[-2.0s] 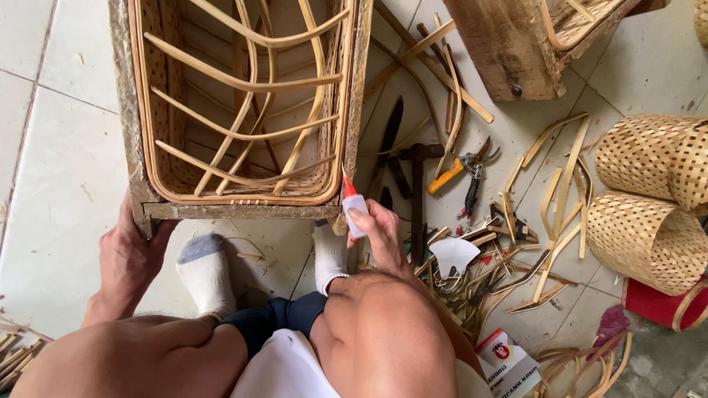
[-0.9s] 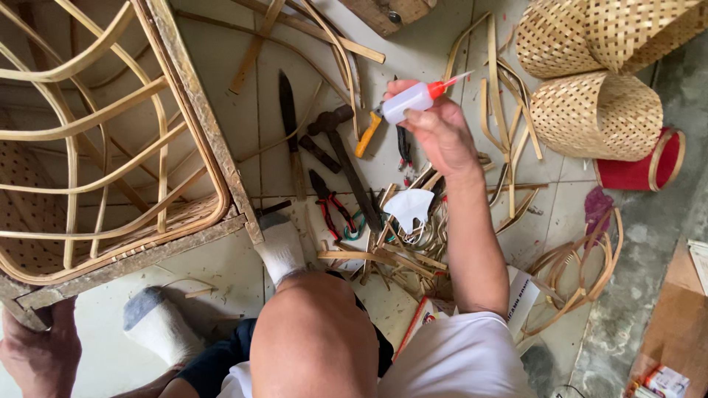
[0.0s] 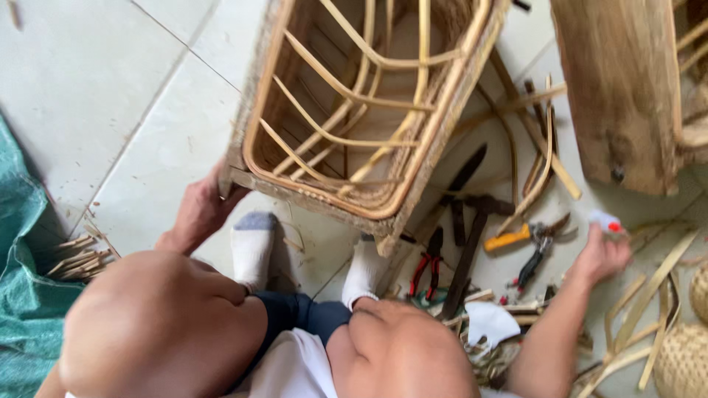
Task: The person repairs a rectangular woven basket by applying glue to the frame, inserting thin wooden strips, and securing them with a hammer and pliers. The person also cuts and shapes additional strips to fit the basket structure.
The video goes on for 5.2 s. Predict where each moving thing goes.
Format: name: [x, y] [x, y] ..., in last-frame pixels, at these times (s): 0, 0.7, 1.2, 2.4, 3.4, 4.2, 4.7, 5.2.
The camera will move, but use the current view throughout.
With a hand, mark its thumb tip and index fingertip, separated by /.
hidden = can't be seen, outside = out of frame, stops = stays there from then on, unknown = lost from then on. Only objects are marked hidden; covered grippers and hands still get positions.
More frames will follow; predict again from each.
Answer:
small glue bottle with red nozzle: [605, 222] [595, 209] stops
woven basket in weathered gray-brown wooden frame: [360, 94] [320, 59] outside outside outside hidden hidden hidden
woven basket in reddish-brown wooden frame: [639, 77] [639, 77] [639, 77] outside [392, 80] [328, 110] [330, 128] [333, 124]
dark ball-peen hammer: [472, 238] [472, 238] [472, 238] [472, 238] [472, 238] [472, 240] [484, 282] [434, 253]
left hand: [250, 187]/[236, 147] [240, 191]/[224, 152] [219, 5]/outside [274, 90]/[252, 46] [308, 175]/[297, 139] [254, 213]/[293, 207] [254, 184]/[244, 156] [245, 146]/[239, 100]
right hand: [597, 219]/[620, 220] [374, 223]/[391, 198] outside [436, 24]/[446, 53] [397, 184]/[446, 161] [463, 238]/[483, 234] [477, 275]/[478, 281] [426, 261]/[430, 247]

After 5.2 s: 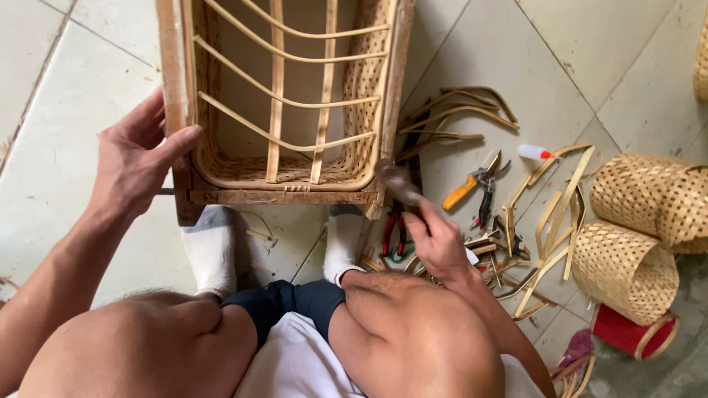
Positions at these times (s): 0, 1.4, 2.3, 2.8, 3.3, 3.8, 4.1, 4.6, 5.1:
woven basket in reddish-brown wooden frame: [288, 88] [297, 57] [311, 63] [290, 84] [280, 90] [272, 80] [268, 80] [292, 68] [294, 78]
dark ball-peen hammer: [415, 201] outside [265, 218] [318, 209] [411, 197] [462, 188] [450, 183] [429, 202] [429, 202]
red and black handled pliers: [394, 230] [394, 230] [394, 230] [394, 230] [394, 230] [394, 230] [394, 230] [412, 234] outside
left hand: [194, 131]/[169, 76] [204, 11]/outside [152, 162]/[178, 150] [215, 208]/[247, 181] [210, 205]/[264, 180] [175, 114]/[170, 93] [168, 28]/[166, 20] outside outside
right hand: [411, 210]/[411, 197] outside [286, 234]/[264, 197] [329, 227]/[314, 191] [404, 209]/[408, 190] [454, 186]/[463, 180] [437, 196]/[450, 186] [406, 239]/[408, 236] [303, 28]/[282, 6]

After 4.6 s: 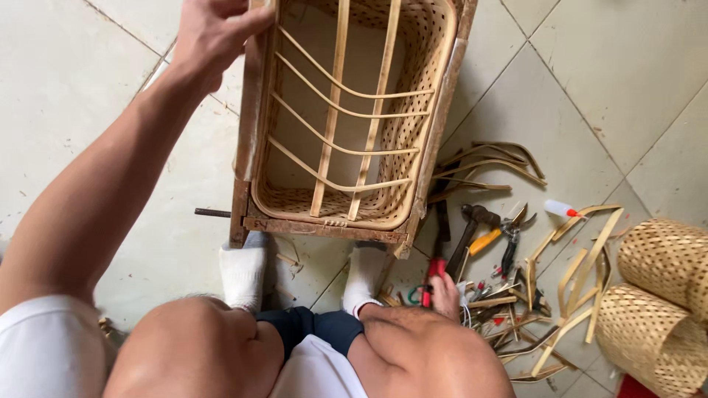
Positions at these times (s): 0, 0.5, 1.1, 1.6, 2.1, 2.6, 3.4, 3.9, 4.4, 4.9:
red and black handled pliers: [436, 271] [344, 33] [309, 17] [317, 25] [315, 12] [316, 16] [320, 21] [326, 19] [334, 30] [325, 50]
left hand: [271, 13]/[267, 0] outside [268, 4]/outside [279, 8]/outside [286, 5]/outside [286, 5]/outside [290, 15]/outside [291, 9]/outside [289, 5]/outside [252, 77]/[241, 29]
right hand: [429, 275]/[431, 272] [372, 87]/[353, 64] [338, 64]/[341, 70] [336, 74]/[322, 64] [325, 49]/[317, 56] [331, 65]/[322, 54] [328, 66]/[315, 59] [332, 59]/[327, 65] [331, 56]/[320, 58] [358, 93]/[348, 77]

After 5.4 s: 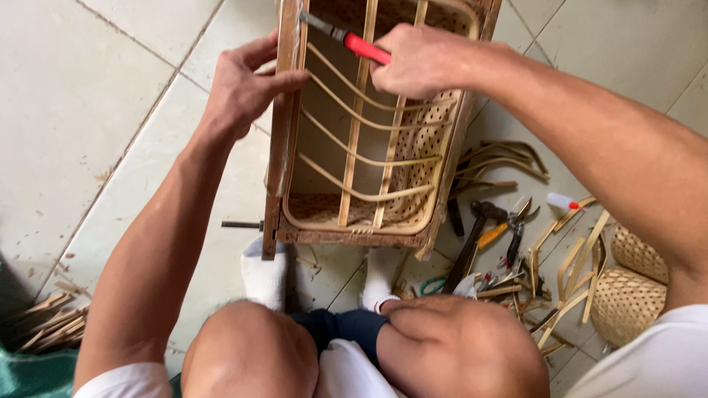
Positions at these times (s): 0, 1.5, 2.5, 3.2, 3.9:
woven basket in reddish-brown wooden frame: [374, 116] [375, 118] [368, 125] [365, 113] [356, 129]
red and black handled pliers: [352, 42] [326, 208] [514, 239] [413, 261] [413, 261]
left hand: [301, 81]/[283, 34] [283, 216]/[265, 173] [290, 239]/[336, 218] [308, 238]/[347, 223] [298, 213]/[303, 180]
right hand: [392, 81]/[398, 90] [356, 240]/[371, 236] [493, 248]/[486, 251] [438, 265]/[448, 259] [457, 245]/[468, 242]

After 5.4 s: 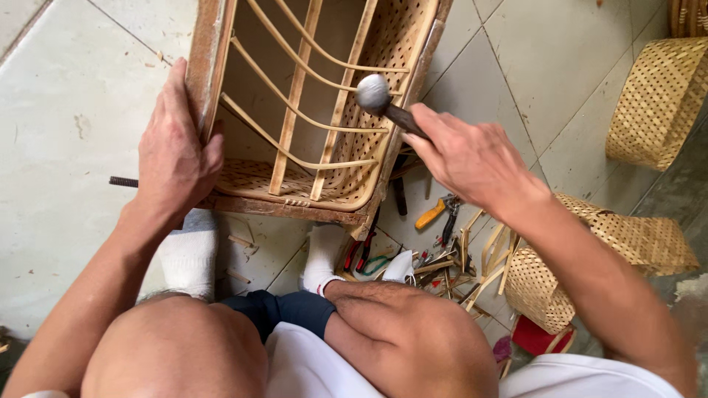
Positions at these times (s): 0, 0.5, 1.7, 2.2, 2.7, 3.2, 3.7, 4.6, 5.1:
woven basket in reddish-brown wooden frame: [312, 99] [316, 84] [324, 23] [315, 31] [310, 51] [303, 60] [317, 83] [301, 88] [319, 80]
dark ball-peen hammer: [412, 122] [401, 119] outside outside [349, 65] [299, 219] [413, 218] [422, 208] [412, 228]
red and black handled pliers: [356, 254] [356, 254] [356, 254] [356, 254] [356, 254] [356, 254] [356, 254] [356, 254] [390, 233]
left hand: [210, 135]/[171, 61] [213, 132]/[173, 52] outside [198, 78]/[182, 41] [179, 85]/[170, 51] [163, 185]/[148, 146] [193, 200]/[246, 176] [204, 154]/[191, 117] [198, 164]/[185, 124]
right hand: [414, 137]/[418, 110] [409, 134]/[421, 123] outside outside outside [308, 229]/[293, 193] [405, 224]/[413, 202] [408, 216]/[422, 208] [380, 235]/[381, 230]

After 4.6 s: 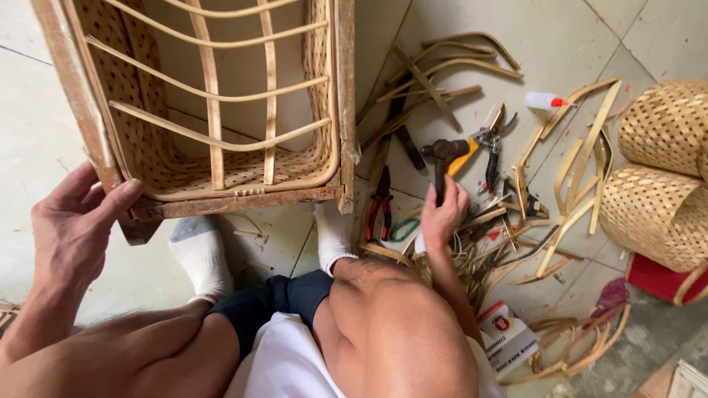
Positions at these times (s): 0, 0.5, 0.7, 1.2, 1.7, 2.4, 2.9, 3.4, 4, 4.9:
woven basket in reddish-brown wooden frame: [210, 91] [215, 77] [214, 70] [195, 66] [199, 66] [195, 64] [203, 67] [203, 67] [203, 67] [213, 195]
dark ball-peen hammer: [441, 177] [427, 206] stops
red and black handled pliers: [379, 206] [413, 211] [423, 189] [196, 179] [190, 179] [190, 194] [398, 126] [377, 222] [388, 256] [388, 256]
left hand: [133, 188]/[120, 153] [123, 201]/[112, 162] [119, 197]/[106, 157] [114, 203]/[92, 162] [120, 202]/[97, 163] [141, 214]/[96, 171] [57, 244]/[37, 236] [85, 270]/[73, 259] [121, 176]/[115, 159] [206, 172]/[210, 141]
right hand: [427, 189]/[444, 176] [400, 216]/[403, 209] [409, 226]/[405, 211] [206, 220]/[223, 197] [195, 223]/[205, 204] [194, 228]/[209, 203] [362, 165]/[360, 153] [412, 232]/[416, 225] [351, 341]/[357, 328] [365, 310]/[369, 289]

